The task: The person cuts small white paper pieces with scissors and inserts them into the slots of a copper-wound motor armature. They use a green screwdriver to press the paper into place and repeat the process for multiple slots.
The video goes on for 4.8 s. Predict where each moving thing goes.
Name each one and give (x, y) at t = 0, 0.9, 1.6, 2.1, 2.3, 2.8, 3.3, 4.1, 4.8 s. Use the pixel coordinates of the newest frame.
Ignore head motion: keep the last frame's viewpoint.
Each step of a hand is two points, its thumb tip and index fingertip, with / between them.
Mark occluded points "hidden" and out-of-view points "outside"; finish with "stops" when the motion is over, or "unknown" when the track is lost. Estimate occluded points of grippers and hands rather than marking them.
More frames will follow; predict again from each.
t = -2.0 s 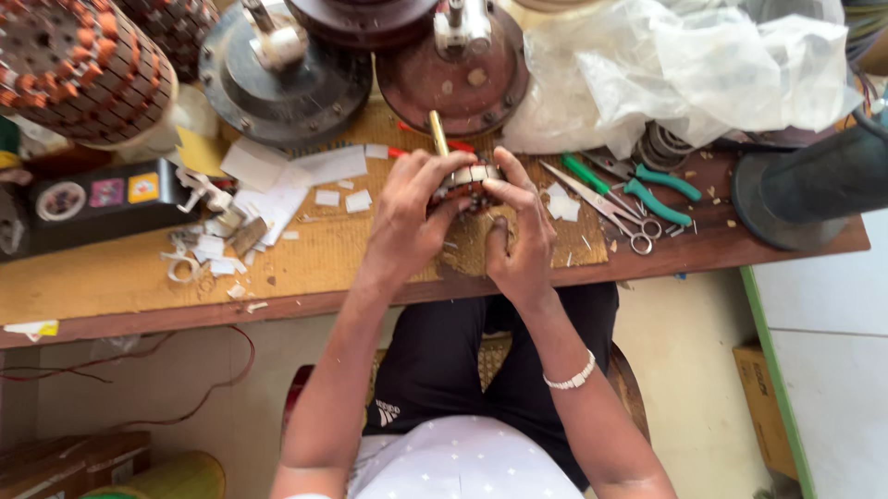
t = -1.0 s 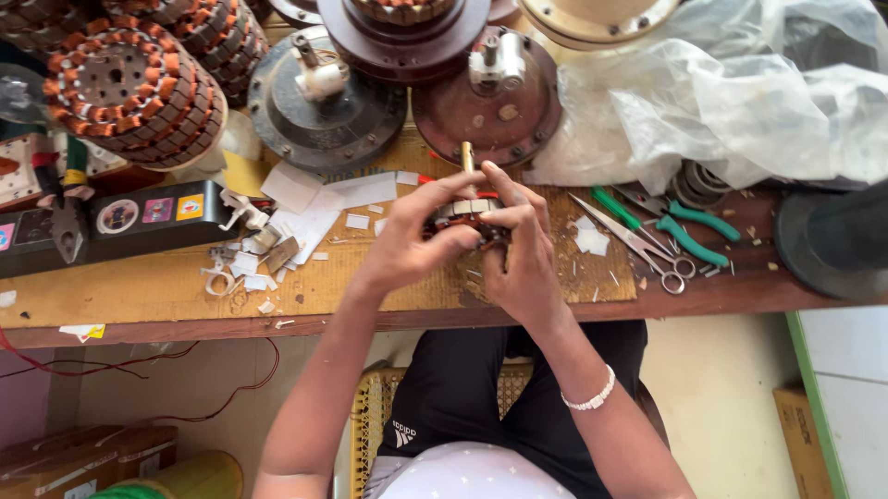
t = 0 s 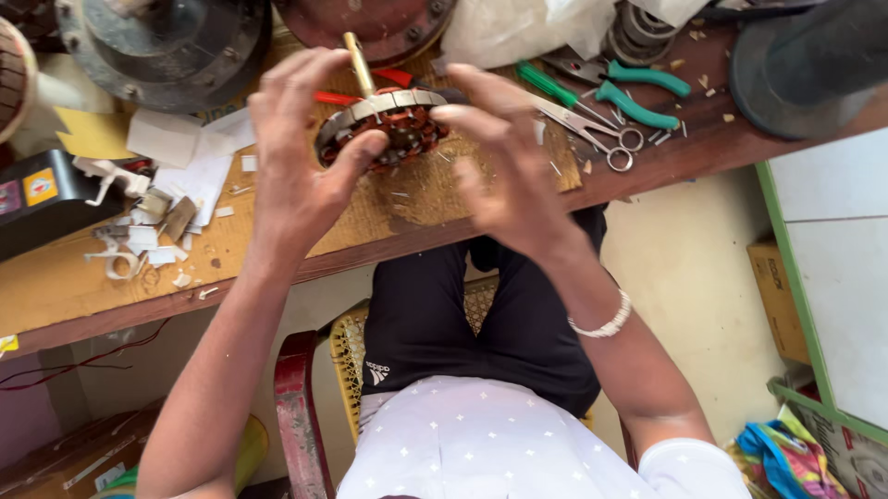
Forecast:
steel scissors: (577, 125) (621, 144) (654, 209) (535, 270) (534, 276) (531, 280) (529, 274) (611, 90) (643, 95)
small white paper piece: (536, 133) (549, 140) (544, 235) (521, 222) (513, 224) (506, 227) (500, 224) (465, 240) (468, 248)
left hand: (380, 136)/(339, 61) (563, 212)/(543, 136) (527, 238)/(531, 227) (510, 215)/(513, 210) (506, 215)/(510, 212) (503, 217)/(508, 216) (500, 211)/(502, 213) (458, 237)/(462, 231) (467, 239)/(466, 237)
right hand: (460, 160)/(442, 112) (667, 194)/(679, 151) (625, 270)/(632, 225) (533, 352)/(515, 303) (532, 356)/(512, 307) (527, 359)/(507, 302) (529, 342)/(514, 311) (667, 129)/(669, 94) (482, 244)/(484, 230)

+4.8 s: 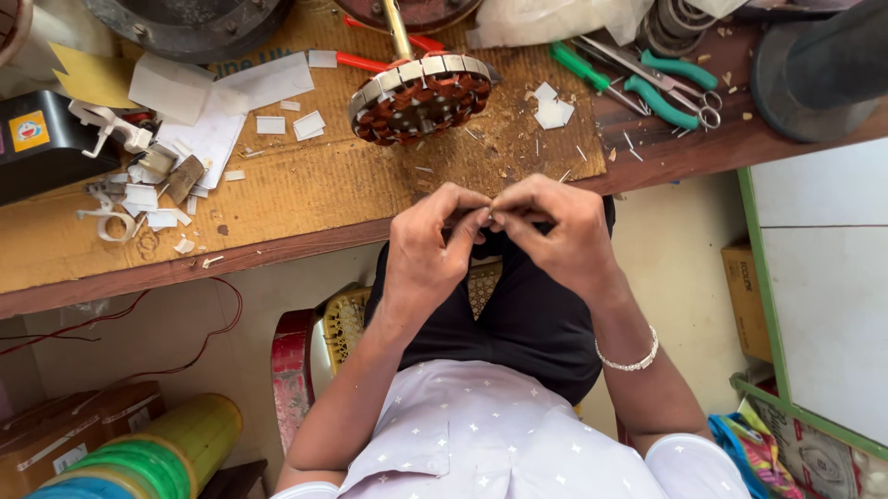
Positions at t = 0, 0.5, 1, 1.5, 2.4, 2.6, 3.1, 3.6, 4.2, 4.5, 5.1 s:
small white paper piece: (490, 216) (481, 214) (481, 205) (522, 216) (525, 254) (517, 254) (495, 226) (475, 238) (521, 289) (523, 283) (451, 71)
left hand: (483, 210)/(482, 208) (474, 217)/(476, 212) (476, 207)/(473, 204) (520, 230)/(516, 215) (520, 264)/(510, 259) (516, 259)/(504, 256) (496, 231)/(488, 236) (478, 252)/(466, 239) (513, 305)/(511, 283) (521, 296)/(514, 287) (415, 115)/(383, 52)
right hand: (497, 216)/(501, 201) (484, 224)/(489, 211) (485, 204)/(488, 194) (525, 216)/(531, 194) (522, 259)/(541, 251) (529, 270)/(533, 245) (505, 224)/(497, 216) (483, 243)/(490, 227) (538, 282)/(530, 277) (538, 270)/(529, 263) (457, 72)/(467, 61)

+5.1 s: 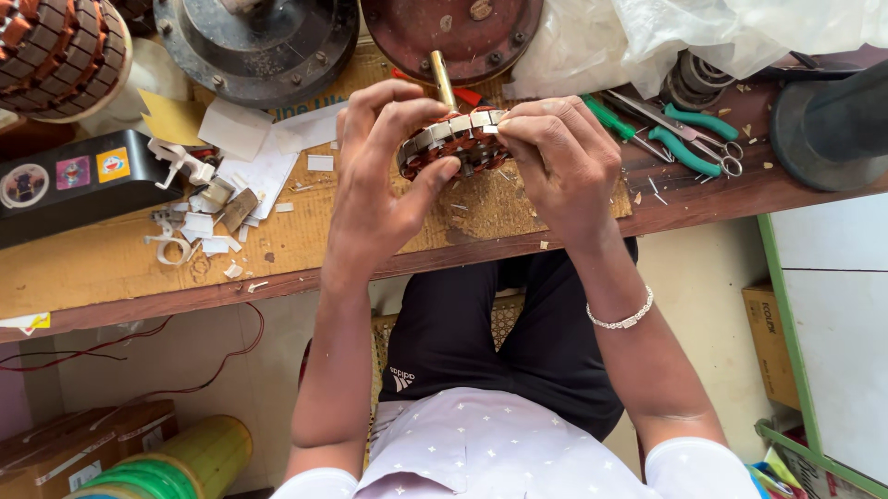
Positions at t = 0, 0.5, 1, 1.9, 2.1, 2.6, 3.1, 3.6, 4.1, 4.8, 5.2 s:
copper-wound motor armature with shaft: (458, 143) (456, 142) (454, 140) (480, 143) (488, 139) (498, 134) (515, 131) (519, 128) (520, 132) (495, 142) (473, 155)
small white paper piece: (491, 129) (479, 134) (468, 134) (496, 142) (500, 137) (510, 136) (523, 135) (525, 133) (531, 136) (504, 148) (487, 164)
left hand: (456, 162)/(436, 110) (470, 162)/(470, 100) (479, 158)/(471, 94) (490, 154)/(493, 111) (500, 152)/(499, 106) (506, 147)/(498, 110) (520, 150)/(505, 119) (523, 147)/(506, 121) (524, 150)/(510, 117) (494, 160)/(497, 114) (482, 181)/(489, 121)
right hand: (496, 130)/(506, 122) (494, 137)/(493, 126) (481, 135)/(482, 127) (509, 144)/(511, 134) (517, 139)/(514, 130) (534, 139)/(521, 127) (547, 131)/(532, 126) (547, 134)/(533, 124) (551, 149)/(537, 131) (520, 155)/(504, 140) (485, 169)/(491, 141)

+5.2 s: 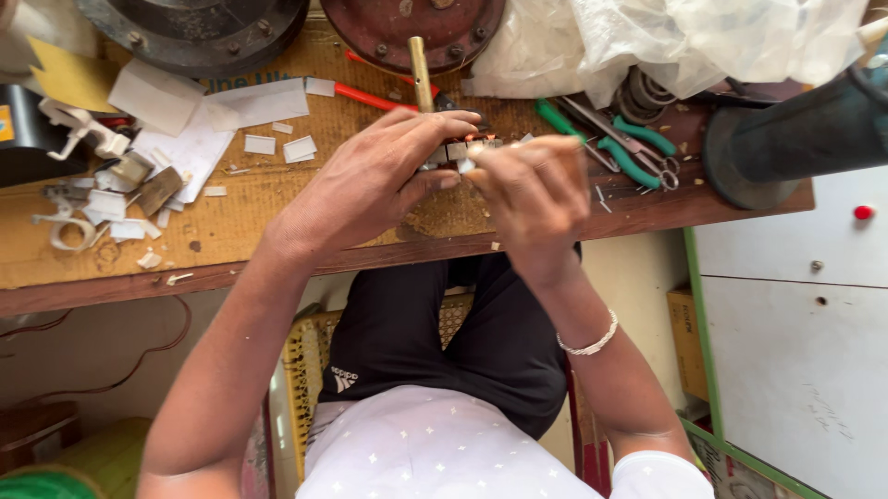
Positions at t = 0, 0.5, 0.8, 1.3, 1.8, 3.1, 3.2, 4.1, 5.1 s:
copper-wound motor armature with shaft: (451, 154) (414, 168) (422, 168) (436, 171) (447, 196) (439, 168) (443, 166) (434, 150) (440, 156)
green screwdriver: (572, 133) (572, 133) (572, 133) (572, 133) (572, 133) (574, 129) (574, 130) (545, 139) (529, 158)
small white paper piece: (466, 165) (419, 182) (428, 182) (447, 182) hidden hidden hidden hidden hidden
left hand: (459, 183)/(472, 119) (433, 200)/(406, 135) (435, 191)/(412, 143) (455, 184)/(428, 144) (469, 221)/(443, 178) (450, 189)/(425, 140) (456, 186)/(428, 134) (446, 174)/(434, 126) (466, 175)/(459, 121)
right hand: (463, 170)/(473, 142) (426, 198)/(427, 140) (427, 191)/(429, 135) (443, 187)/(450, 140) (459, 214)/(467, 165) (578, 150)/(590, 112) (580, 138)/(585, 97) (517, 155)/(544, 113) (511, 172)/(534, 130)

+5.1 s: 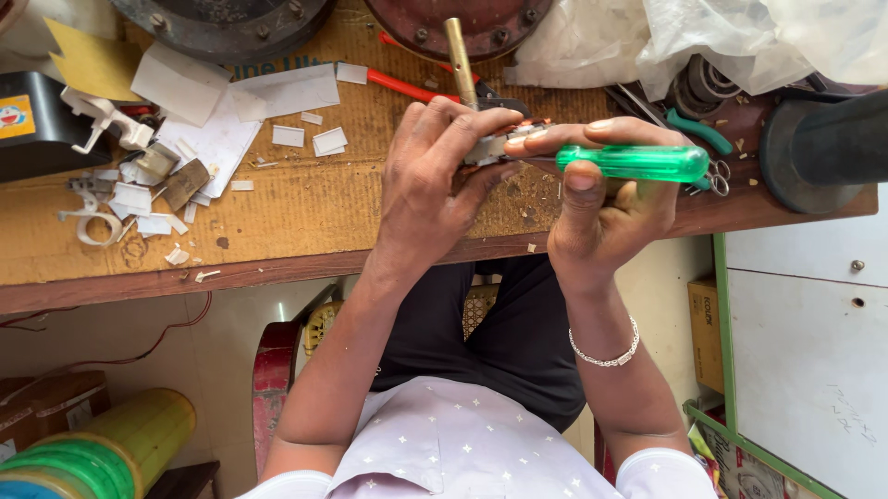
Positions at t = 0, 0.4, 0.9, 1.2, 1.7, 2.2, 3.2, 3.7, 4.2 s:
copper-wound motor armature with shaft: (488, 146) (493, 139) (506, 179) (504, 180) (492, 177) (449, 138) (473, 140) (478, 135) (491, 139)
green screwdriver: (604, 161) (654, 146) (666, 177) (631, 196) (598, 170) (650, 115) (619, 124) stops
left hand: (515, 168)/(515, 108) (520, 165)/(517, 108) (530, 208)/(526, 139) (531, 216)/(525, 152) (521, 207)/(515, 158) (455, 162)/(422, 125) (482, 151)/(403, 43) (502, 141)/(515, 75) (515, 147)/(524, 91)
right hand: (580, 175)/(606, 125) (635, 165)/(643, 122) (658, 196)/(663, 152) (602, 195)/(625, 167) (550, 170)/(584, 118) (631, 132)/(659, 107) (498, 168)/(513, 133) (511, 147)/(515, 129) (520, 138)/(520, 136)

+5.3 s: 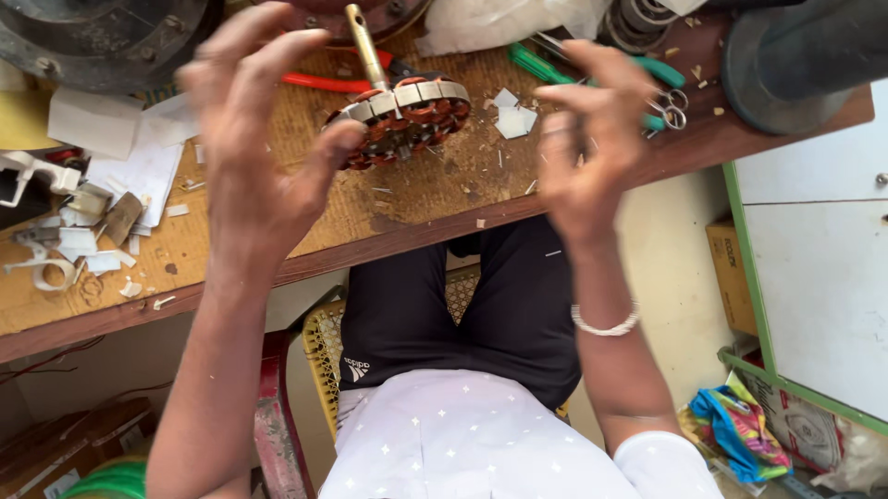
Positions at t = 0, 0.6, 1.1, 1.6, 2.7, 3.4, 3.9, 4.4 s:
steel scissors: (641, 91) (655, 91) (683, 106) (700, 140) (554, 274) (544, 277) (641, 161) (584, 132)
small white paper piece: hidden (545, 132) (537, 136) (531, 159) (547, 216) (536, 226) (502, 218) (502, 237)
left hand: (369, 129)/(322, 41) (556, 193)/(544, 135) (541, 193)/(533, 140) (547, 220)/(528, 157) (541, 211)/(545, 204) (533, 217)/(535, 215) (491, 226)/(498, 204) (490, 243)/(494, 227)
right hand: (561, 113)/(548, 92) (685, 124)/(696, 110) (728, 145)/(750, 111) (733, 196)/(768, 145) (546, 355)/(524, 299) (536, 350)/(521, 303) (633, 228)/(654, 174) (540, 221)/(536, 183)

